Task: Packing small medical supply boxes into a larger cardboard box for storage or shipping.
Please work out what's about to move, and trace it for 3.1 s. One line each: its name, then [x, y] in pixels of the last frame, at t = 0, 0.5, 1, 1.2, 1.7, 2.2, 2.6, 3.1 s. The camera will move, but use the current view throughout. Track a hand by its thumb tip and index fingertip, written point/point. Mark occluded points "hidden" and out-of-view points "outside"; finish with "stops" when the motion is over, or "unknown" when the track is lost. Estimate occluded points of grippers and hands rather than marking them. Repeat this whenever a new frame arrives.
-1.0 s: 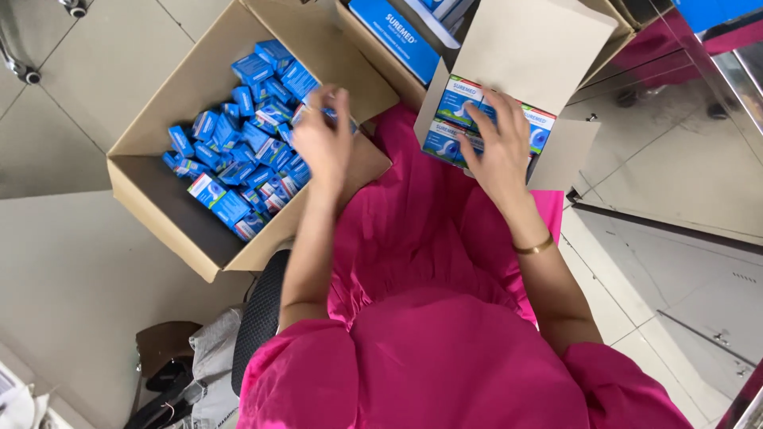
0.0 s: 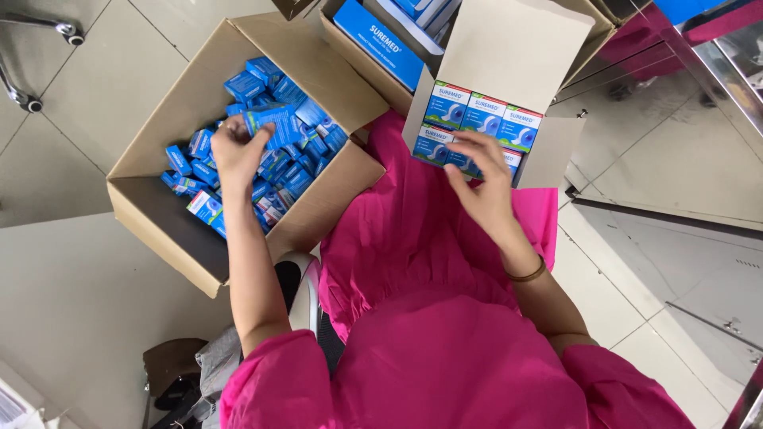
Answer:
small blue Suremed tape box: [258, 122] [425, 140] [501, 142] [505, 152] [493, 147] hidden hidden hidden
small blue Suremed tape box: [280, 127] [452, 163] [596, 138] [598, 138] [589, 140] [524, 156] [490, 156] [483, 144]
left hand: [273, 129]/[259, 128] [432, 156]/[419, 119] [498, 136]/[490, 122] [506, 139]/[495, 120] [513, 142]/[502, 135] [510, 144]/[507, 117] [490, 155]/[488, 124] [464, 132]/[452, 134]
right hand: [448, 167]/[450, 146] [457, 172]/[461, 140] [600, 146]/[605, 127] [603, 147]/[609, 129] [589, 151]/[603, 135] [523, 175]/[534, 159] [507, 167]/[524, 137] [488, 181]/[501, 166]

